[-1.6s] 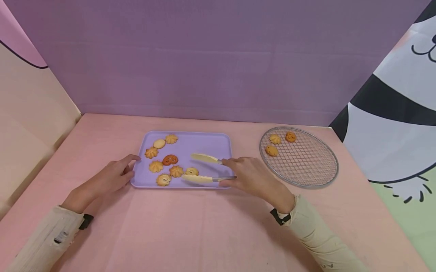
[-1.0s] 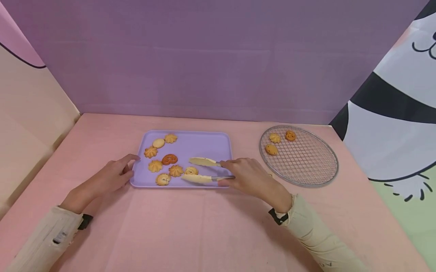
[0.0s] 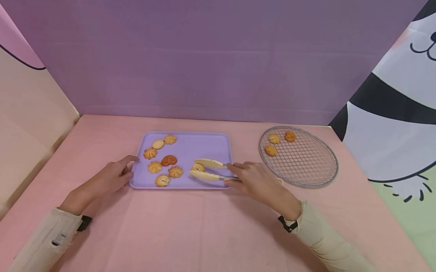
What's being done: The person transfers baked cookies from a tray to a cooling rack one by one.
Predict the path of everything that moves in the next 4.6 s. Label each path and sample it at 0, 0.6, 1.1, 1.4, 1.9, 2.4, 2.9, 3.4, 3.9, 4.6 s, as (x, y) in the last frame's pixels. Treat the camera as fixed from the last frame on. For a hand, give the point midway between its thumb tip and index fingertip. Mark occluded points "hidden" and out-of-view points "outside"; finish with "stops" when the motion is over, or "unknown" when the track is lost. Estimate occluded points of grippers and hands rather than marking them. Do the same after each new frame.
metal tongs with pale yellow tips: (221, 178) (232, 176) (245, 173) (253, 170) (271, 160) (290, 150) (305, 147) (314, 148) (319, 150) (322, 154)
pale cookie with dark specks: (198, 168) (208, 165) (221, 160) (229, 156) (249, 145) (269, 136) (288, 132) (298, 133) (304, 138) (307, 141)
right hand: (235, 174) (245, 173) (258, 170) (266, 168) (282, 160) (301, 152) (315, 149) (324, 149) (329, 153) (333, 157)

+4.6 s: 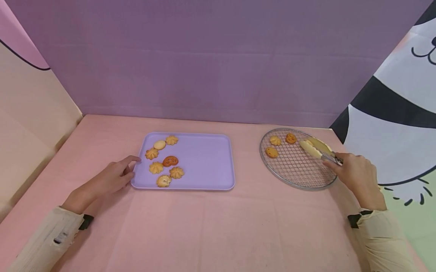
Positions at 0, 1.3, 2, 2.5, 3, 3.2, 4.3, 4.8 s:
metal tongs with pale yellow tips: (322, 156) (316, 152) (293, 154) (271, 163) (247, 171) (240, 174) (202, 179) (200, 177)
right hand: (334, 159) (327, 153) (306, 154) (287, 159) (264, 161) (256, 163) (219, 171) (216, 170)

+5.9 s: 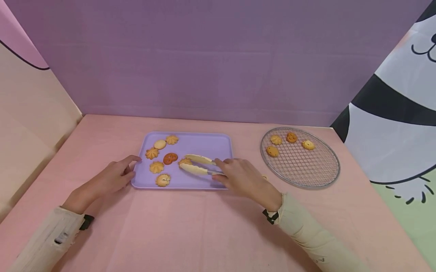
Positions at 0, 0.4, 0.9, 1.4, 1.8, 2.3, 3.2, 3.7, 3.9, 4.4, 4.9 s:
metal tongs with pale yellow tips: (209, 172) (218, 171) (232, 166) (245, 166) (262, 165) (281, 162) (310, 161) (311, 164) (311, 166) (309, 168) (309, 170)
golden swirl cookie: (185, 163) (193, 160) (206, 152) (216, 149) (233, 145) (252, 141) (288, 141) (292, 147) (291, 149) (290, 153) (290, 154)
right hand: (223, 168) (231, 167) (244, 163) (257, 163) (275, 163) (293, 162) (321, 163) (323, 167) (322, 167) (319, 170) (320, 173)

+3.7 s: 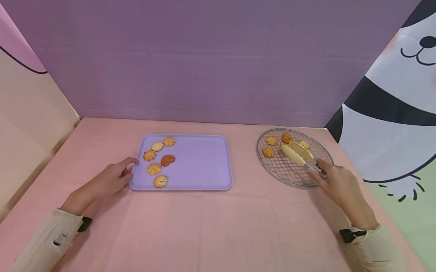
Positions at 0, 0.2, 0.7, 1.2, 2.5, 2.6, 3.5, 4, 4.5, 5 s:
metal tongs with pale yellow tips: (306, 164) (305, 165) (304, 168) (304, 169) (294, 170) (294, 169) (265, 171) (245, 171) (228, 174) (208, 175)
right hand: (317, 166) (316, 167) (314, 170) (314, 172) (312, 166) (312, 166) (283, 163) (262, 162) (245, 164) (224, 163)

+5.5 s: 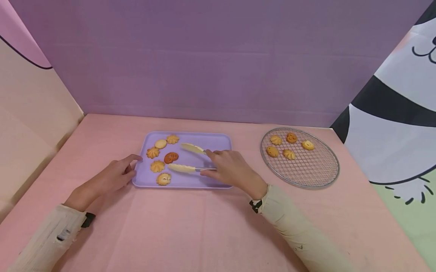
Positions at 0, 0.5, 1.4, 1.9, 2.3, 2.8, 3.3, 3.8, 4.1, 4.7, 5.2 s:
metal tongs with pale yellow tips: (197, 169) (191, 166) (192, 163) (200, 164) (209, 166) (222, 166) (236, 167) (256, 166) (266, 166) (288, 160) (307, 158)
reddish-brown oval cookie: (172, 158) (172, 158) (173, 154) (179, 154) (188, 156) (198, 153) (211, 151) (231, 147) (241, 147) (264, 139) (286, 139)
right hand: (212, 162) (206, 160) (206, 160) (213, 161) (222, 162) (235, 163) (249, 164) (267, 163) (279, 164) (300, 159) (318, 159)

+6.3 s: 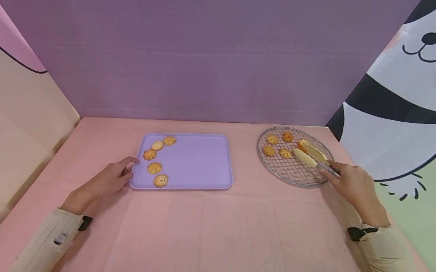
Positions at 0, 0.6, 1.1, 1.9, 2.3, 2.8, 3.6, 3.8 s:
metal tongs with pale yellow tips: (317, 165) (318, 167) (317, 167) (299, 165) (286, 168) (261, 175) (225, 179) (218, 179)
right hand: (328, 166) (328, 167) (329, 165) (316, 162) (303, 164) (280, 167) (243, 167) (235, 167)

